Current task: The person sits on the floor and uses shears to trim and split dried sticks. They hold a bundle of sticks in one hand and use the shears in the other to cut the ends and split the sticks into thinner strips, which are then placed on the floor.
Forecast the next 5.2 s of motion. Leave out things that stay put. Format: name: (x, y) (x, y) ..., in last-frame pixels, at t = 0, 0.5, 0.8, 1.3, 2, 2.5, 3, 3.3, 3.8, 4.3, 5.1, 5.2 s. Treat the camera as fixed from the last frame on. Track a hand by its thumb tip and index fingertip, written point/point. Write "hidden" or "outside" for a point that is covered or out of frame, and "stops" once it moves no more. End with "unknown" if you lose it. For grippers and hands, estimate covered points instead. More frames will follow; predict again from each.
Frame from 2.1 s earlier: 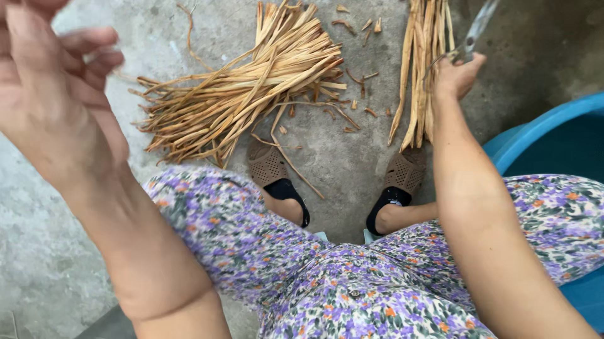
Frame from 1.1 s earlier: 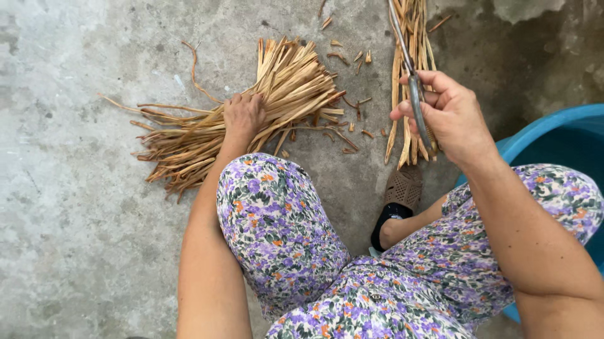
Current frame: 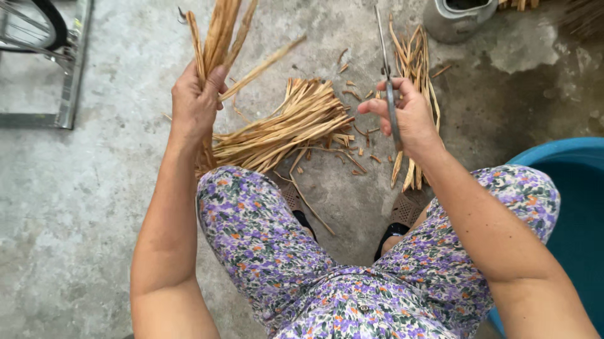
metal shears: (388, 77) (417, 61) (401, 67) (395, 69) (420, 74) (422, 73) (362, 93) (355, 97) (366, 90) (393, 81) (397, 73) (394, 73)
thick bundle of dried sticks: (206, 80) (360, 118) (369, 112) (340, 125) (346, 127) (344, 126) (317, 110) (318, 111) (319, 109) (336, 120) (339, 125) (341, 125)
left hand: (221, 68)/(224, 66) (356, 130)/(364, 129) (348, 118)/(354, 85) (356, 113)/(362, 112) (364, 126)/(365, 117) (362, 124)/(364, 117) (328, 97)/(326, 91) (330, 99)/(328, 92) (334, 102)/(336, 94) (338, 102)/(360, 102) (343, 106)/(357, 94) (347, 109)/(360, 94)
right hand: (371, 101)/(379, 87) (379, 94)/(378, 72) (361, 105)/(375, 77) (368, 101)/(381, 72) (384, 92)/(404, 62) (385, 97)/(404, 63) (343, 128)/(360, 83) (338, 129)/(348, 93) (348, 113)/(354, 97) (363, 104)/(375, 79) (365, 96)/(381, 70) (365, 95)/(383, 67)

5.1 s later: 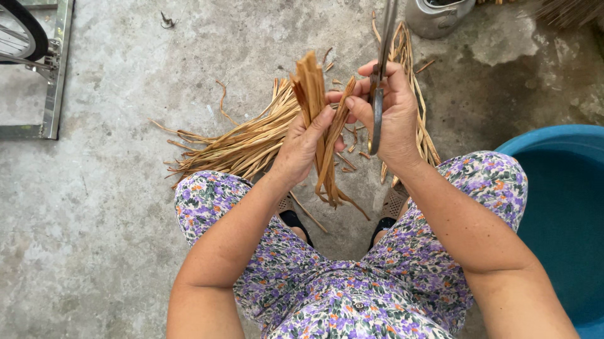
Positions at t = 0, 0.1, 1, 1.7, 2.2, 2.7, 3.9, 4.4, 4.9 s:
metal shears: (378, 75) (376, 75) (383, 70) (331, 99) (329, 98) (359, 80) (377, 77) (363, 81) (329, 102)
thick bundle of dried sticks: (323, 127) (325, 127) (320, 124) (305, 118) (305, 118) (304, 117) (324, 125) (308, 121) (298, 118)
left hand: (327, 109)/(341, 96) (330, 111)/(344, 95) (330, 112)/(339, 100) (307, 98)/(314, 94) (307, 97)/(317, 99) (309, 99)/(320, 100) (328, 112)/(343, 112) (323, 109)/(325, 104) (312, 102)/(312, 98)
right hand: (348, 99)/(363, 72) (348, 97)/(365, 69) (351, 96)/(365, 69) (311, 128)/(326, 93) (309, 126)/(323, 95) (331, 103)/(340, 85) (343, 100)/(360, 71) (332, 112)/(351, 77) (315, 134)/(331, 97)

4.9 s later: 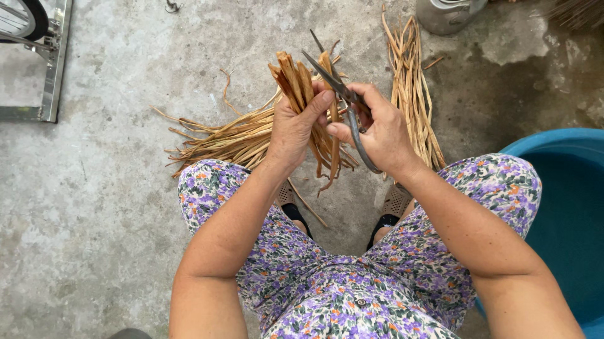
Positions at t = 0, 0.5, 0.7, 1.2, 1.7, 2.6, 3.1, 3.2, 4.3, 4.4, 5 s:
metal shears: (345, 96) (351, 99) (379, 86) (381, 76) (401, 71) (343, 95) (361, 83) (378, 78) (386, 75) (375, 82) (344, 100)
thick bundle of dried sticks: (311, 111) (313, 111) (317, 114) (339, 130) (327, 122) (316, 114) (316, 115) (320, 118) (320, 114) (317, 113) (313, 114)
left hand: (327, 96)/(327, 91) (325, 94)/(326, 90) (327, 93)/(333, 92) (361, 121)/(361, 97) (337, 102)/(343, 110) (324, 92)/(324, 87) (324, 90)/(332, 92) (330, 91)/(332, 89) (334, 99)/(336, 93) (328, 95)/(331, 90) (322, 91)/(324, 87)
right hand: (329, 129)/(346, 92) (334, 121)/(347, 101) (347, 107)/(359, 84) (350, 101)/(363, 74) (369, 95)/(374, 68) (323, 123)/(339, 90) (336, 105)/(345, 89) (343, 103)/(356, 81) (350, 98)/(367, 70) (346, 106)/(360, 77) (328, 128)/(336, 103)

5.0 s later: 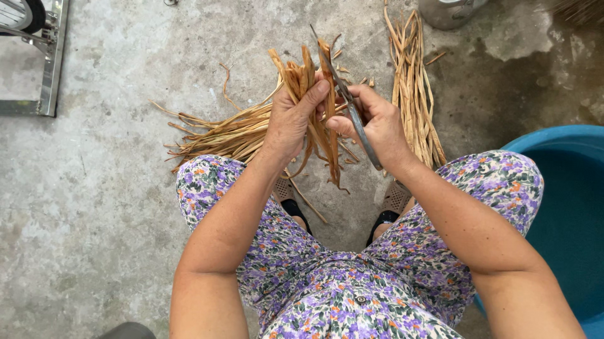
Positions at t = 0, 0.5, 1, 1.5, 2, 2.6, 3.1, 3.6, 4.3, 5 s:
metal shears: (345, 94) (368, 77) (348, 97) (375, 78) (321, 169) (364, 93) (352, 97) (395, 70) (388, 62) (368, 84)
thick bundle of dried sticks: (313, 108) (307, 103) (340, 133) (354, 118) (278, 106) (282, 82) (290, 89) (257, 84) (238, 103) (264, 113)
left hand: (322, 85)/(325, 81) (318, 81)/(322, 80) (386, 155)/(375, 139) (322, 90)/(344, 94) (257, 46)/(272, 38) (293, 74)/(309, 64) (300, 90)/(313, 90) (262, 82)/(277, 80) (250, 102)/(255, 122) (273, 124)/(283, 115)
right hand: (329, 123)/(337, 97) (348, 89)/(347, 94) (345, 104)/(327, 116) (340, 112)/(348, 94) (315, 181)/(315, 158) (350, 127)/(364, 87) (339, 127)/(354, 90) (373, 94)/(380, 71) (367, 91)/(373, 77) (356, 116)/(360, 93)

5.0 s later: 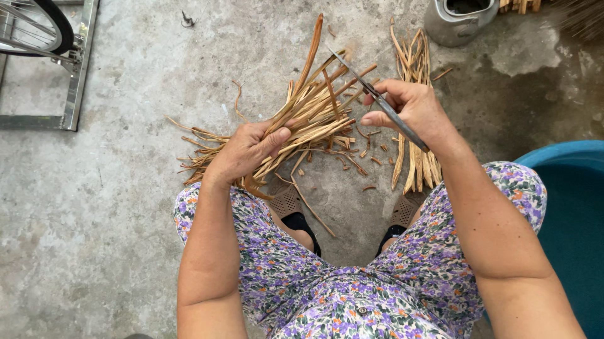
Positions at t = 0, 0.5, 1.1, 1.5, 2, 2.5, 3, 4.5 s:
metal shears: (375, 94) (390, 80) (388, 78) (312, 140) (360, 125) (437, 119) (444, 126) (426, 89)
thick bundle of dried sticks: (278, 122) (279, 120) (243, 110) (272, 114) (334, 102) (428, 134) (421, 137) hidden
left hand: (286, 132)/(295, 124) (288, 127)/(294, 125) (263, 94)/(273, 101) (234, 67)/(262, 69) (242, 63)/(250, 58) (285, 74)/(268, 51) (248, 59)/(251, 54) (247, 76)/(250, 75)
right hand: (364, 123)/(367, 103) (370, 104)/(377, 83) (361, 104)/(371, 87) (303, 178)/(306, 142) (336, 129)/(344, 119) (423, 127)/(438, 124) (427, 124)/(444, 129) (412, 110)/(413, 98)

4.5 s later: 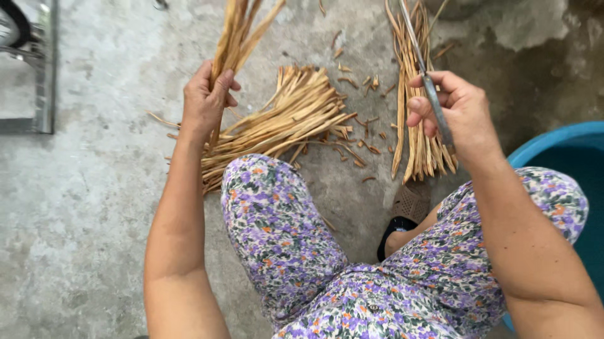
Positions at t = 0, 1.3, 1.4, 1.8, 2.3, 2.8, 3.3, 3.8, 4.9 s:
metal shears: (425, 75) (429, 65) (431, 68) (470, 63) (416, 86) (376, 98) (373, 101) (422, 82) (447, 72)
thin bundle of dried sticks: (222, 71) (364, 120) (364, 123) (364, 139) (343, 135) (335, 129) (337, 127) (339, 125) (358, 149)
left hand: (230, 71)/(234, 69) (373, 116)/(370, 107) (385, 126)/(374, 112) (389, 132)/(386, 120) (360, 110)/(360, 100) (348, 102)/(349, 95) (351, 103)/(352, 100) (356, 105)/(356, 97) (376, 126)/(390, 116)
right hand: (411, 100)/(411, 86) (391, 107)/(410, 71) (393, 111)/(411, 75) (415, 103)/(441, 59) (382, 122)/(400, 70) (355, 142)/(373, 93) (355, 145)/(364, 100) (379, 107)/(398, 80) (403, 104)/(408, 69)

